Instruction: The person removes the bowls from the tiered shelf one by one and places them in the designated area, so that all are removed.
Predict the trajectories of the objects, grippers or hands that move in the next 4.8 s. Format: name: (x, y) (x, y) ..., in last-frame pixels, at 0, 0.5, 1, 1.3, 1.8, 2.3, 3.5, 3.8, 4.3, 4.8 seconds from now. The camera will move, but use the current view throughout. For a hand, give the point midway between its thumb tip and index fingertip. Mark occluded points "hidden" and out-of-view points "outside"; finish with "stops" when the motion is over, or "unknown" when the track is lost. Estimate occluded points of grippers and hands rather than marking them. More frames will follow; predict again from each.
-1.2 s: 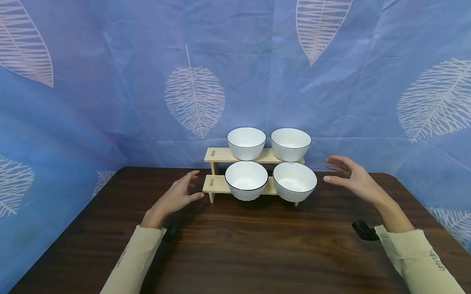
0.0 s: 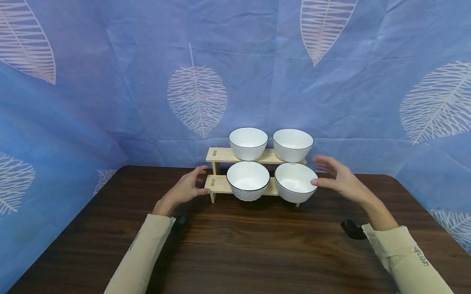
white bowl with dark rim: (297, 182) (297, 182) (297, 182) (297, 182) (296, 182) (298, 184) (298, 196) (295, 201) (288, 206) (279, 213)
right hand: (319, 169) (311, 174) (308, 176) (305, 178) (301, 179) (305, 180) (308, 194) (305, 198) (299, 203) (289, 209)

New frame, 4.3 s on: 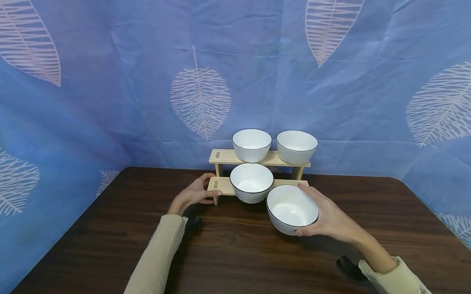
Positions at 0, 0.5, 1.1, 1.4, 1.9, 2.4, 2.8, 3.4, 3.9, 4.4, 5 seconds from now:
white bowl with dark rim: (292, 209) (283, 216) (273, 221) (266, 223) (253, 229) (244, 231) (237, 233) (229, 227) (219, 224) stops
right hand: (303, 205) (293, 212) (284, 216) (277, 219) (263, 224) (254, 226) (248, 228) (243, 224) (239, 223) (261, 217) (275, 194)

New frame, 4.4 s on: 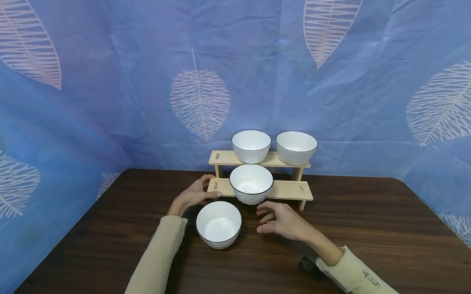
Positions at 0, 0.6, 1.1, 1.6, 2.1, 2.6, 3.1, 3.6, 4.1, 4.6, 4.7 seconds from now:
white textured bowl with dark rim: (251, 184) (251, 184) (251, 184) (251, 184) (251, 184) (251, 184) (249, 184) (251, 187) (258, 188) (263, 190) (264, 191)
right hand: (261, 218) (275, 195) (274, 186) (270, 182) (263, 180) (261, 179) (258, 180) (259, 182) (269, 183) (273, 187) (274, 187)

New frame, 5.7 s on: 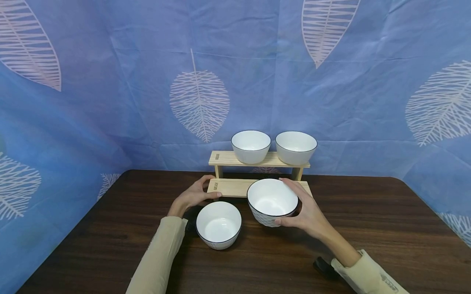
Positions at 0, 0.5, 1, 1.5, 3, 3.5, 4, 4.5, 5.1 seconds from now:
white textured bowl with dark rim: (272, 202) (275, 208) (273, 214) (269, 222) (266, 226) stops
right hand: (283, 198) (285, 205) (284, 210) (280, 217) (296, 191) (313, 168) (322, 157) (316, 149) (309, 143)

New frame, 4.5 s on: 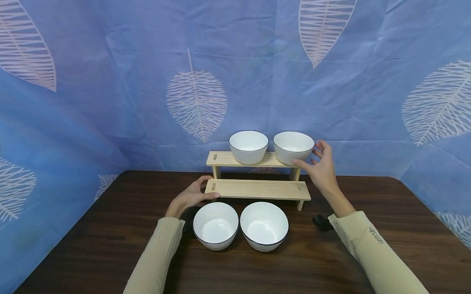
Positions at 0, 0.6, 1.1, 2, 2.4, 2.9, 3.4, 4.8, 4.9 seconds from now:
off-white bowl with dark rim: (294, 148) (294, 148) (293, 148) (296, 146) (299, 147) (305, 155) (311, 161) (316, 179) (316, 180)
right hand: (314, 149) (307, 143) (304, 141) (307, 141) (310, 143) (317, 151) (322, 157) (327, 177) (327, 178)

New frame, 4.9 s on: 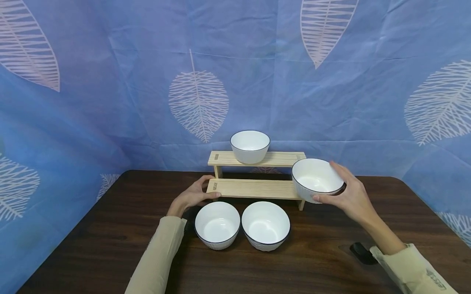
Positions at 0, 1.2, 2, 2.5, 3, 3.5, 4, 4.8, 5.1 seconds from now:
off-white bowl with dark rim: (318, 180) (316, 201) (313, 214) (314, 221) (316, 226) stops
right hand: (329, 177) (327, 200) (324, 211) (326, 217) (330, 219) (327, 192) (321, 165) (300, 149) (296, 148)

